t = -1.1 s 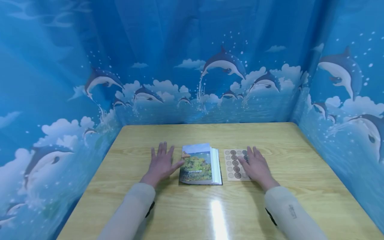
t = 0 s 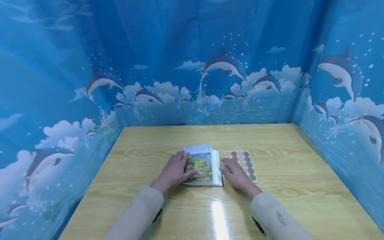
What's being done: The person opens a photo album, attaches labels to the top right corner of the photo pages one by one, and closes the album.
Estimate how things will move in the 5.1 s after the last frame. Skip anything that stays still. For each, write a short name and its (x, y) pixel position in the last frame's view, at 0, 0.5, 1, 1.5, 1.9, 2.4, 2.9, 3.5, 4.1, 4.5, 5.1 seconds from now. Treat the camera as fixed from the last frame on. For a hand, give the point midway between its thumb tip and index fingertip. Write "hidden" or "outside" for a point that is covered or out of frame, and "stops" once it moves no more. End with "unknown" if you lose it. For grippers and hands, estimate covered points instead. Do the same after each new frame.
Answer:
photo album: (201, 166) (201, 166) (201, 166) (201, 166) (201, 165) (201, 164) (197, 164) (189, 165) (185, 167) stops
left hand: (192, 162) (201, 170) (203, 174) (202, 174) (198, 170) (192, 165) (178, 161) (161, 166) (152, 165) (187, 168) (196, 175)
right hand: (221, 163) (216, 167) (214, 170) stops

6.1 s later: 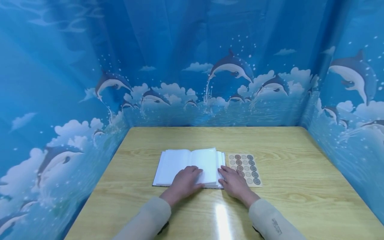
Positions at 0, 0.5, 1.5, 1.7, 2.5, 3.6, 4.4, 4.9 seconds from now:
left hand: (202, 178) (200, 176) (186, 163) (186, 162) (180, 160) (165, 162) (171, 165) (171, 169)

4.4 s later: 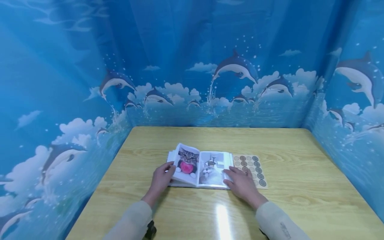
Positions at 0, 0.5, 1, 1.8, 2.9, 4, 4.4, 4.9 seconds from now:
left hand: (174, 165) (174, 169) (191, 172) (173, 169) (185, 168) (232, 165) (239, 168) (242, 173)

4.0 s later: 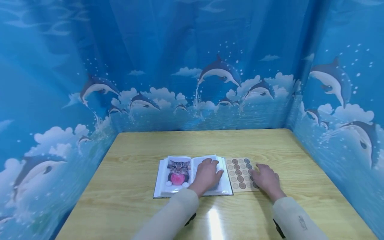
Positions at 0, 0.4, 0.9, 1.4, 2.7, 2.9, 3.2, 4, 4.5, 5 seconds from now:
sheet of round stickers: (243, 175) (243, 175) (243, 175) (243, 174) (239, 164) (235, 164) (232, 165) (227, 171) (227, 176) (227, 181)
left hand: (219, 167) (227, 169) (229, 174) (232, 175) (231, 161) (224, 158) (218, 157) (213, 161) (214, 165) (215, 166)
right hand: (254, 168) (253, 168) (254, 170) (252, 170) (245, 160) (243, 160) (239, 161) (236, 165) (222, 160) (217, 163)

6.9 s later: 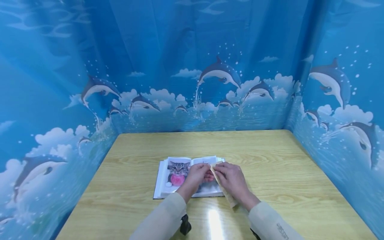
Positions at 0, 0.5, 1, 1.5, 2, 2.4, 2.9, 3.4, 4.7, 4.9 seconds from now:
sheet of round stickers: (225, 187) (225, 164) (222, 164) (221, 164) (221, 164) (221, 163) (220, 164) (222, 163) (225, 162) (225, 163)
right hand: (214, 171) (215, 170) (215, 173) (216, 171) (217, 171) (216, 171) (217, 171) (217, 171) (223, 170) (226, 168)

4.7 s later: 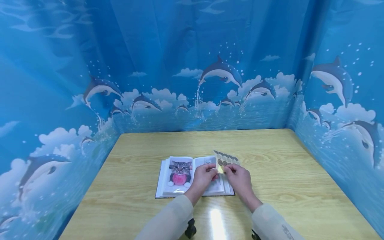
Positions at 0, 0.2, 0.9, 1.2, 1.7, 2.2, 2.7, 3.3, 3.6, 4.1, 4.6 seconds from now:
photo album: (194, 177) (194, 177) (194, 177) (194, 177) (194, 177) (194, 177) (194, 177) (194, 177) (194, 177) (202, 182) (202, 182)
sheet of round stickers: (227, 161) (227, 162) (234, 169) (241, 173) (254, 180) stops
round sticker label: (225, 167) (226, 167) (239, 161) (242, 159) (240, 159) (235, 162) (230, 162) (225, 162) (224, 160) (215, 158) (207, 160)
left hand: (217, 168) (216, 169) (220, 171) (229, 175) (233, 177) (215, 170) (195, 170) (182, 176) (183, 177) (191, 180) (190, 182)
right hand: (224, 169) (227, 168) (241, 160) (244, 159) (243, 159) (237, 161) (233, 162) (228, 162) (226, 161) (217, 158) (209, 160)

